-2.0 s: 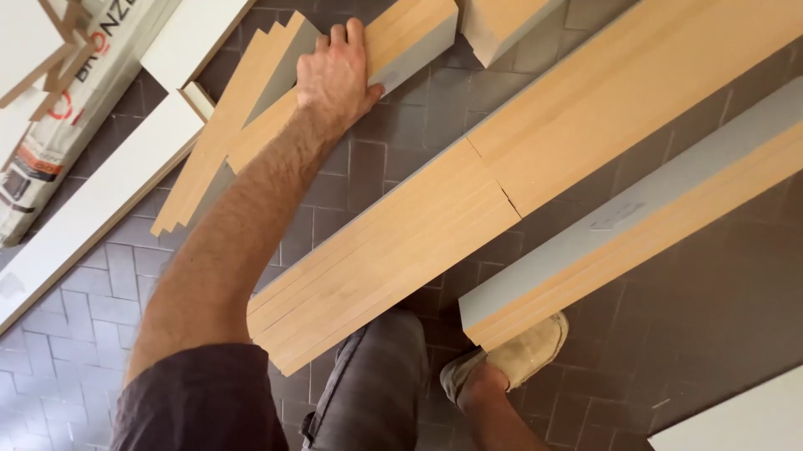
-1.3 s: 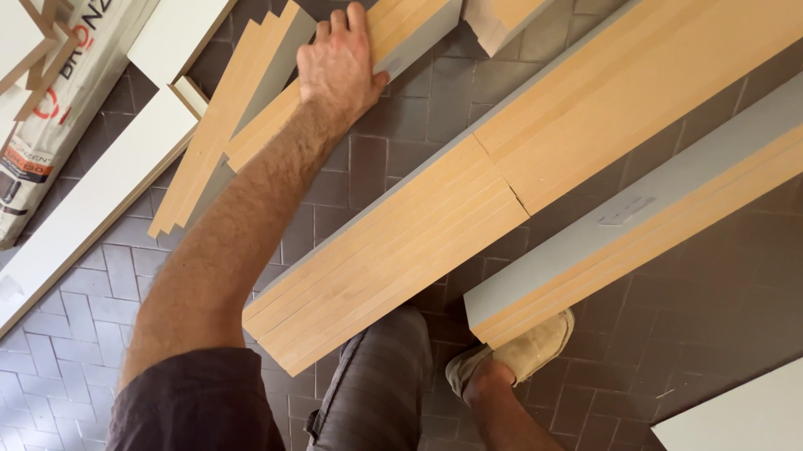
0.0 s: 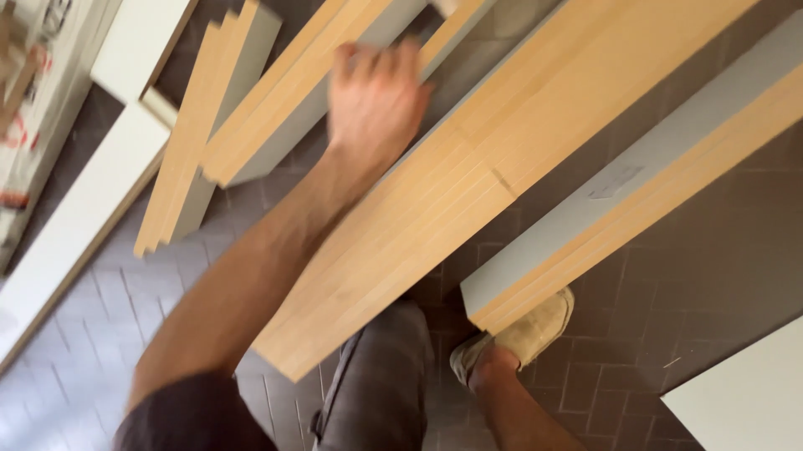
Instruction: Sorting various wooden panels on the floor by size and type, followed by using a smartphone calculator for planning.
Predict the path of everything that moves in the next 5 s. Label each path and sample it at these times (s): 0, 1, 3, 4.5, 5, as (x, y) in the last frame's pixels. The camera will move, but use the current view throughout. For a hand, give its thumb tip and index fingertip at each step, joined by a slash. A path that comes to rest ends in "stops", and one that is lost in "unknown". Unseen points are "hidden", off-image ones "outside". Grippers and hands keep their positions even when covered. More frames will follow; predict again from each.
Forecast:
grey plank with wood edge: (399, 85) (353, 97) hidden (377, 90) (377, 90)
stack of wood-edged grey planks: (299, 78) (299, 78) hidden (353, 88) (408, 92)
left hand: (428, 83)/(407, 50) (333, 108)/(321, 106) unknown
right hand: (483, 386)/(476, 350) (480, 386)/(471, 376) (469, 385)/(466, 370) (505, 405)/(503, 421) (523, 417)/(517, 412)

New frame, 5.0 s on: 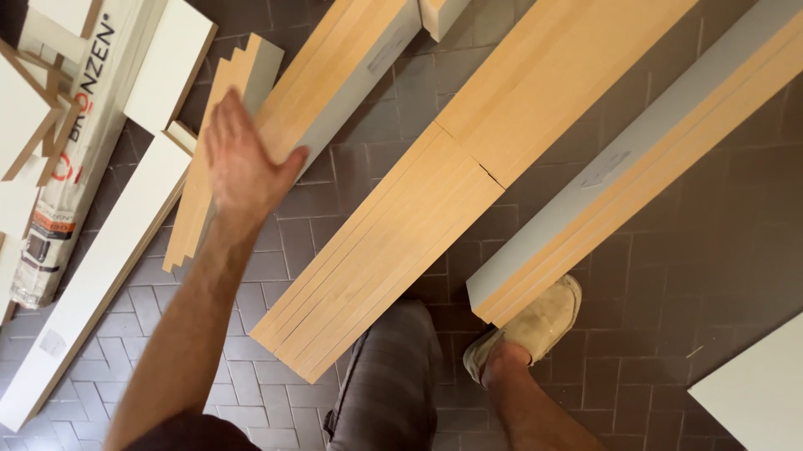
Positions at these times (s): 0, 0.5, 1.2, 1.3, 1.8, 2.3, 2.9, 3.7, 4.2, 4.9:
grey plank with wood edge: hidden hidden hidden hidden (351, 107) (348, 117) (341, 117) (334, 120) stops
stack of wood-edged grey planks: (320, 73) (329, 74) (307, 93) (307, 93) (307, 93) (306, 98) stops
left hand: (301, 148)/(230, 90) (343, 114)/(299, 76) (414, 68)/(438, 8) (407, 82)/(426, 15) (325, 161)/(294, 119) (348, 139)/(280, 64) (338, 131)/(268, 70) (334, 143)/(287, 81) (323, 151)/(283, 83) (314, 151)/(280, 88)
right hand: (492, 372)/(488, 369) (486, 376)/(494, 349) (483, 380)/(485, 362) (479, 373)/(484, 353) (478, 368)/(490, 342) (478, 373)/(487, 356) (503, 384)/(499, 387) (493, 399)/(491, 389) (488, 401)/(490, 391) (481, 396)/(487, 373)

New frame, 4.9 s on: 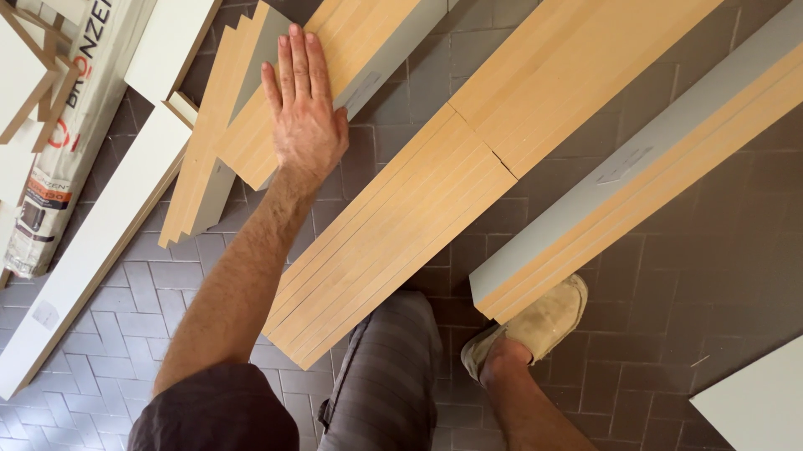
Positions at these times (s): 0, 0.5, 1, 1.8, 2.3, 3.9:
right hand: (486, 378)/(493, 356) (491, 359)/(492, 365) unknown

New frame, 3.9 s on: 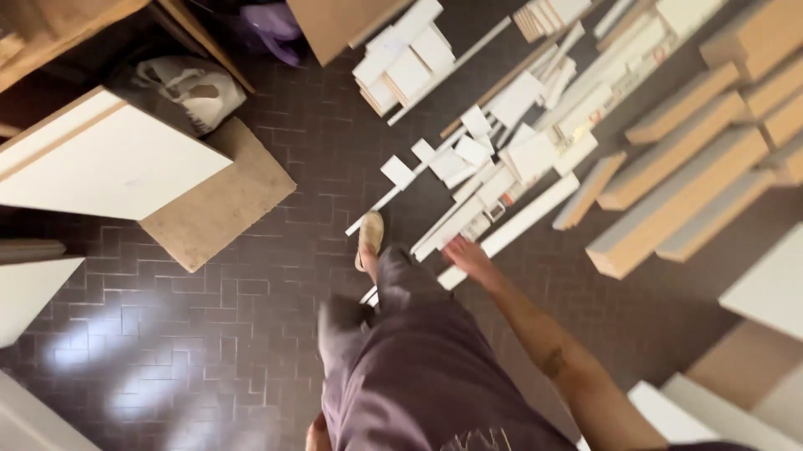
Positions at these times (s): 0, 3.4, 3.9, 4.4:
right hand: (452, 254)/(453, 262) (334, 110)/(327, 105) (333, 103)/(326, 99) (368, 153)/(362, 168)

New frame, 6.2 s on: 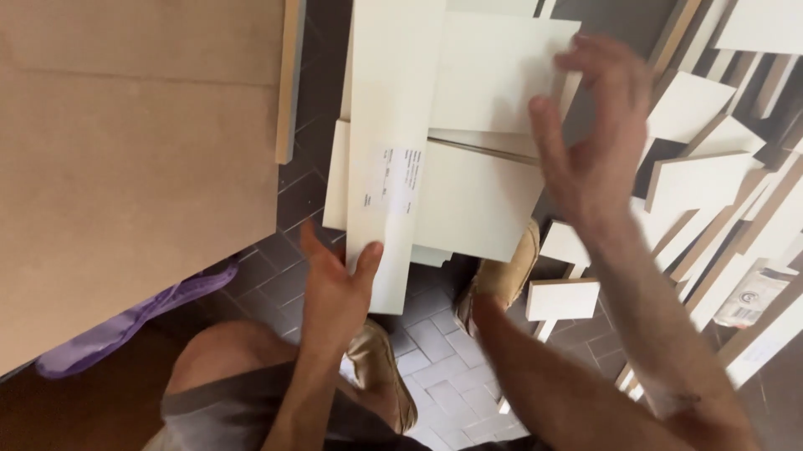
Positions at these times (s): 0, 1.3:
long narrow white plank with wood edge: (391, 138) (275, 185)
small white rectangular panel: (496, 73) (464, 90)
left hand: (375, 243)/(304, 224) (296, 246)/(327, 279)
right hand: (538, 97)/(558, 69) (510, 159)/(512, 64)

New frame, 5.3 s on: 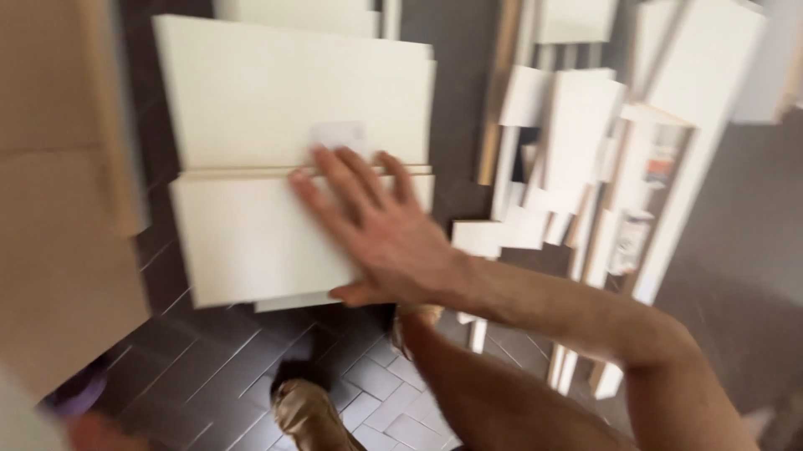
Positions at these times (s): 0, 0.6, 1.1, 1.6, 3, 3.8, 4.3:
long narrow white plank with wood edge: hidden hidden (28, 370) outside outside (6, 296) (0, 298)
stack of small white panels: (301, 238) (617, 183) (574, 119) (560, 123) stops
large white panel with label: (301, 125) (301, 125) (301, 125) (301, 125) (360, 150) (475, 139) (453, 147)
right hand: (330, 312)/(302, 171) (525, 268)/(526, 145) (543, 174)/(627, 125) (403, 183)/(440, 124) (471, 179)/(445, 179) (555, 175)/(518, 166) (537, 177)/(519, 171)

